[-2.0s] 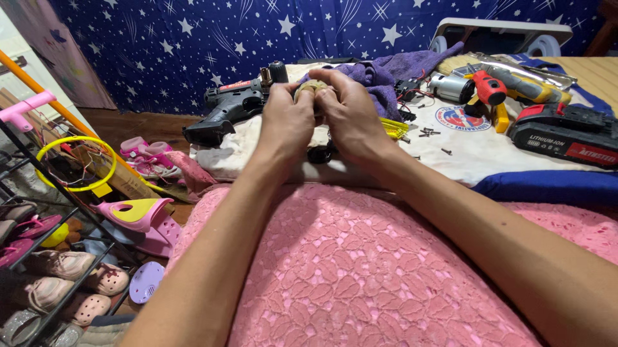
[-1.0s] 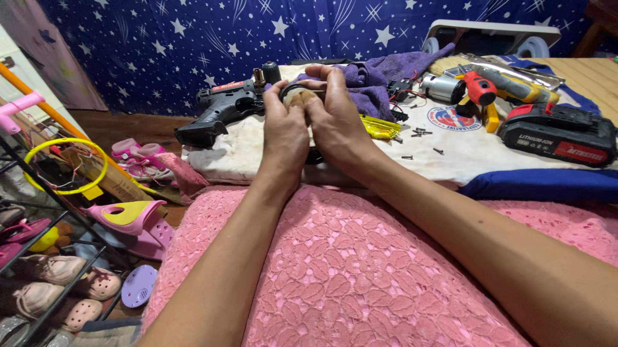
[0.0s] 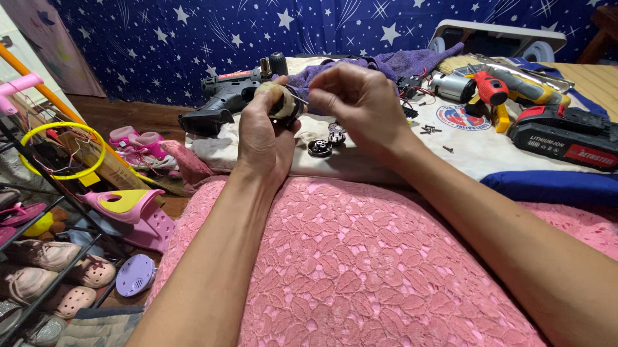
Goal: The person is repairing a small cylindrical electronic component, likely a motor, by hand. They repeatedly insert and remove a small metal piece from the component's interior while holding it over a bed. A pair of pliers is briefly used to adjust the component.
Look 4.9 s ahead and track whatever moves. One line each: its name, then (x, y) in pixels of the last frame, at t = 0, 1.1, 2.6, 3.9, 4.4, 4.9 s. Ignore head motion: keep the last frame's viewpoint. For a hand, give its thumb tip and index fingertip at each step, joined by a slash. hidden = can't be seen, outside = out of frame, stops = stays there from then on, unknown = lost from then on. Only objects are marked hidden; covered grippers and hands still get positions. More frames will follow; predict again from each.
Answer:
cream and black cylindrical gearbox: (278, 101) (283, 108) (278, 99) (280, 114) (278, 117) (285, 92)
thin metal pin: (298, 98) (298, 128) hidden hidden hidden hidden
left hand: (269, 89)/(286, 76) (296, 111)/(281, 87) (281, 105)/(264, 76) (274, 113)/(266, 84) (281, 114)/(259, 87) (286, 81)/(293, 102)
right hand: (311, 95)/(308, 89) (301, 124)/(304, 114) (314, 118)/(316, 114) stops

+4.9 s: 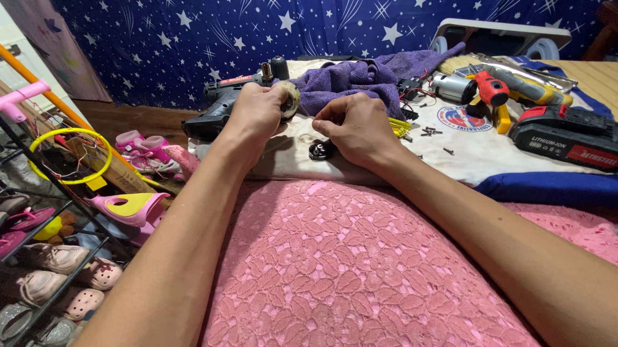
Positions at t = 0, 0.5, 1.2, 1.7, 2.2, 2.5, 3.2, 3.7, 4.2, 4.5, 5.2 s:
cream and black cylindrical gearbox: (287, 98) (290, 100) (296, 104) (298, 106) (298, 105) (293, 98) (288, 101) (296, 103) (296, 101) (311, 92) (307, 99)
left hand: (288, 87)/(295, 108) (292, 87)/(290, 89) (317, 124)/(295, 95) (307, 126)/(282, 98) (311, 117)/(294, 85) (313, 107)/(280, 91) (299, 97)/(297, 86) (317, 107)/(304, 94) (312, 112)/(304, 86) (328, 107)/(317, 79) (314, 109)/(312, 87)
right hand: (316, 124)/(318, 121) (307, 110)/(310, 110) (315, 106)/(317, 102) (315, 106)/(321, 103) (317, 102)/(319, 99) (338, 88)/(340, 88) (346, 110)/(345, 106) (352, 99)/(354, 98) (397, 97)/(392, 91) (414, 109)/(416, 101) (398, 104)/(405, 104)

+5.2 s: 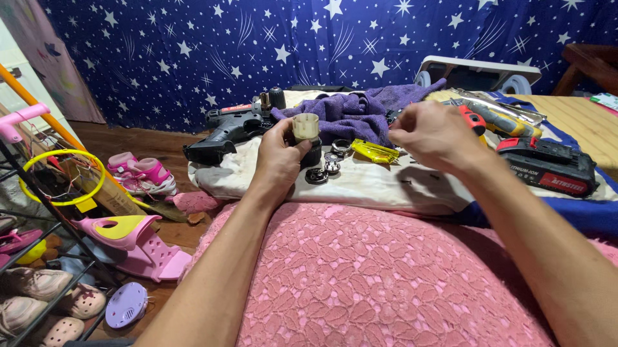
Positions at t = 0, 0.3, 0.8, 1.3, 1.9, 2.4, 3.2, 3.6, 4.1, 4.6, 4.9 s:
cream and black cylindrical gearbox: (306, 133) (307, 136) (304, 139) (305, 137) (304, 152) (283, 138) (264, 132) (273, 131) (279, 131) stops
thin metal pin: hidden hidden hidden (327, 129) hidden hidden (293, 134) (297, 128) (299, 130) stops
left hand: (313, 142)/(312, 122) (314, 147)/(310, 124) (319, 140)/(298, 127) (290, 123)/(305, 119) (298, 115)/(314, 134) (248, 111)/(289, 120) (285, 135)/(277, 131) (291, 140)/(278, 123) (298, 140)/(285, 124) stops
right hand: (391, 139)/(397, 139) (335, 139)/(339, 139) (341, 149)/(341, 147) (323, 135)/(319, 125) (319, 149)/(312, 147) (321, 135)/(322, 136) (301, 127)/(301, 118) (306, 128)/(307, 125) (308, 130)/(310, 128) stops

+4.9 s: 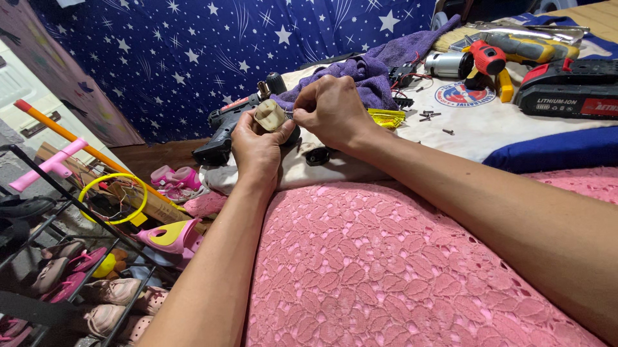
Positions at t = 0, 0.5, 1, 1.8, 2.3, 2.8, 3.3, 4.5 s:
cream and black cylindrical gearbox: (271, 119) (278, 117) (284, 117) (296, 113) (291, 119) stops
left hand: (293, 119)/(276, 109) (300, 122)/(277, 114) (307, 124)/(282, 108) (286, 123)/(279, 103) (266, 115)/(273, 117) (270, 118)/(268, 117) (309, 128)/(286, 113) (307, 128)/(283, 117)
right hand: (296, 110)/(297, 106) (301, 108)/(297, 103) (300, 109)/(298, 103) (309, 100)/(306, 96) (302, 105)/(303, 103) (305, 105)/(303, 104) (305, 102)/(307, 100) (307, 91)/(310, 98)

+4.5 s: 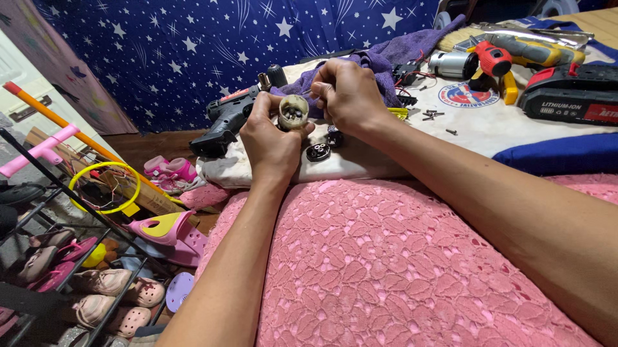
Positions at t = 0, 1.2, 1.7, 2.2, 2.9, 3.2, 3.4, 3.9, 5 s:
cream and black cylindrical gearbox: (294, 113) (287, 115) (286, 116) (285, 117) (286, 109) stops
left hand: (312, 123)/(288, 110) (307, 123)/(282, 110) (305, 126)/(281, 112) (305, 124)/(281, 111) (307, 115)/(281, 106) (301, 106)/(277, 104) (293, 98)/(277, 102) (279, 104)/(290, 97) (297, 108)/(279, 101)
right hand: (313, 84)/(315, 92) (304, 103)/(300, 107) (301, 106)/(298, 107) (300, 103)/(298, 109) (319, 95)/(318, 94) (314, 90)/(316, 91) (303, 87)/(304, 96) (296, 93)/(295, 101) (303, 90)/(303, 96)

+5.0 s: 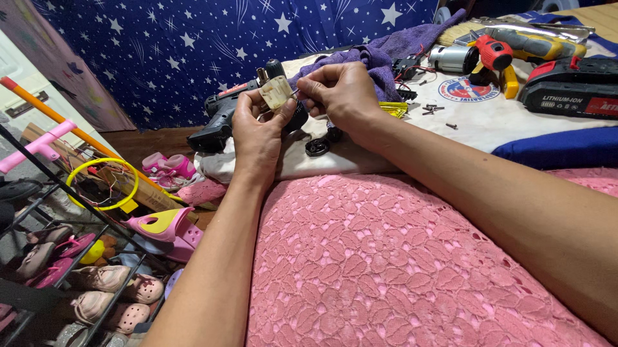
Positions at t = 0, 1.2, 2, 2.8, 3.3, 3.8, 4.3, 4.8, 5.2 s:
cream and black cylindrical gearbox: (281, 99) (289, 96) (291, 102) (292, 107) (287, 98) (288, 95) (296, 99) (291, 100) (289, 93)
left hand: (294, 100)/(276, 93) (300, 100)/(281, 94) (307, 115)/(281, 92) (311, 114)/(283, 98) (305, 107)/(278, 95) (294, 114)/(280, 85) (289, 111)/(286, 88) (285, 110)/(280, 92) (291, 107)/(283, 84)
right hand: (300, 83)/(300, 89) (303, 85)/(304, 93) (304, 88)/(304, 98) (302, 91)/(302, 96) (301, 88)/(300, 93) (289, 109)/(289, 91) (294, 106)/(294, 88) (293, 114)/(286, 86) (289, 96)/(288, 77)

